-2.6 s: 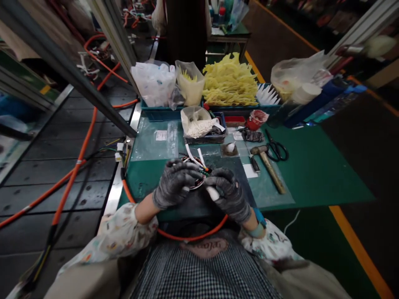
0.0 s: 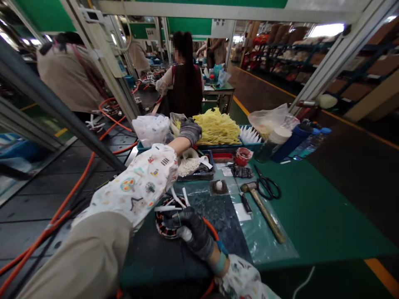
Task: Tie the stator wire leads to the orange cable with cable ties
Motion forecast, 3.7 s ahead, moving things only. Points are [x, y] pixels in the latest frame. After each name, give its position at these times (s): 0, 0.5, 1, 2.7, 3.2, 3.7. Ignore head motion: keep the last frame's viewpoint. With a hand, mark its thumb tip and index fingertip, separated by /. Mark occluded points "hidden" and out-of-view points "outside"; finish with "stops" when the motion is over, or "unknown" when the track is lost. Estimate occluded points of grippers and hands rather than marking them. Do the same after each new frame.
stator with white leads and orange cable: [170, 219] [172, 214] [177, 216] [175, 233] [172, 231] [179, 231]
left hand: [198, 136]/[198, 135] [184, 132]/[185, 126] [169, 242]/[176, 224] unknown
right hand: [177, 232]/[172, 223] [174, 231]/[173, 224] [207, 205]/[194, 198] [171, 257]/[162, 249] [182, 245]/[176, 229] [187, 242]/[184, 220]

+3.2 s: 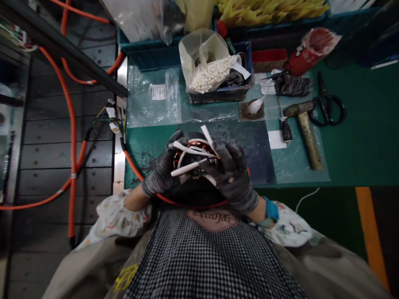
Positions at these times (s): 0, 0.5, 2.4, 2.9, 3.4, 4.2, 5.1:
stator with white leads and orange cable: [195, 159] [202, 158] [177, 146] [175, 146] [179, 145] [174, 145] [177, 147]
white cable tie: hidden hidden hidden hidden [195, 153] hidden [190, 163]
left hand: [194, 177]/[187, 139] [201, 177]/[195, 142] [173, 157]/[187, 153] [168, 166]/[182, 158] [189, 159]/[185, 156] [187, 159]/[187, 157] [189, 160]/[188, 154]
right hand: [207, 170]/[200, 157] [211, 167]/[207, 148] [201, 119]/[197, 111] [218, 63]/[218, 60] [218, 138]/[216, 144] [175, 149]/[177, 149] [187, 163]/[184, 164]

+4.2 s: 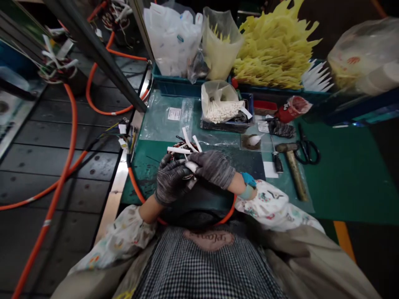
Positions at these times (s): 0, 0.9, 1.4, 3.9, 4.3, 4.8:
white cable tie: hidden [197, 180] hidden [197, 191] [195, 188] [192, 183]
left hand: [194, 175]/[193, 174] [195, 177]/[195, 172] [195, 174]/[195, 173] [187, 184]/[185, 176] stops
right hand: [185, 165]/[185, 165] [195, 179]/[191, 180] [184, 157]/[179, 158] unknown

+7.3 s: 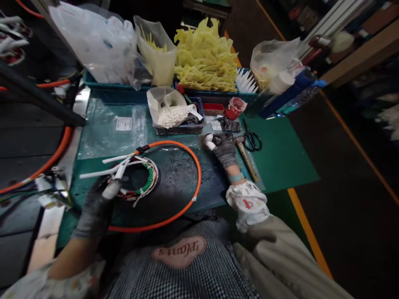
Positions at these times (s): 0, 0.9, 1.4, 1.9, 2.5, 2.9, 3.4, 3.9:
stator with white leads and orange cable: [135, 178] [143, 190] [145, 198] [163, 185] [172, 168] [166, 169] [159, 172] [160, 179]
small white glue bottle: [209, 139] [189, 175] [168, 211] [183, 195] [191, 177] [212, 145] [207, 133] [202, 145]
white cable tie: [138, 199] [156, 226] [158, 229] [170, 217] [184, 200] [172, 209] [158, 211] [160, 222]
white cable tie: hidden [174, 203] hidden hidden hidden [190, 181] [182, 187] [184, 196]
left hand: [121, 178]/[123, 167] [137, 196]/[132, 177] [140, 209]/[139, 191] [162, 182]/[170, 162] [178, 155]/[176, 153] [167, 165]/[160, 150] [163, 177]/[158, 153] [162, 180]/[156, 161]

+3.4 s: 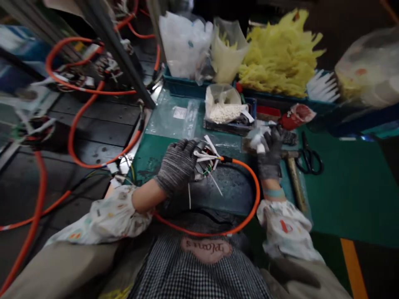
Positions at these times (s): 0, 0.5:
small white glue bottle: [256, 140] [251, 149]
white cable tie: [190, 196] [189, 206]
white cable tie: [216, 184] [216, 193]
right hand: [263, 145]/[269, 131] [214, 177]/[214, 177]

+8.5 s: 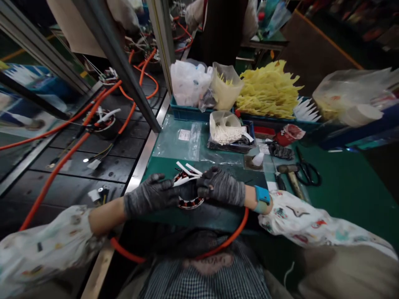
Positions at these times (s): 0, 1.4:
stator with white leads and orange cable: [188, 190] [205, 190]
left hand: [173, 196]/[180, 199] [217, 190]/[225, 183]

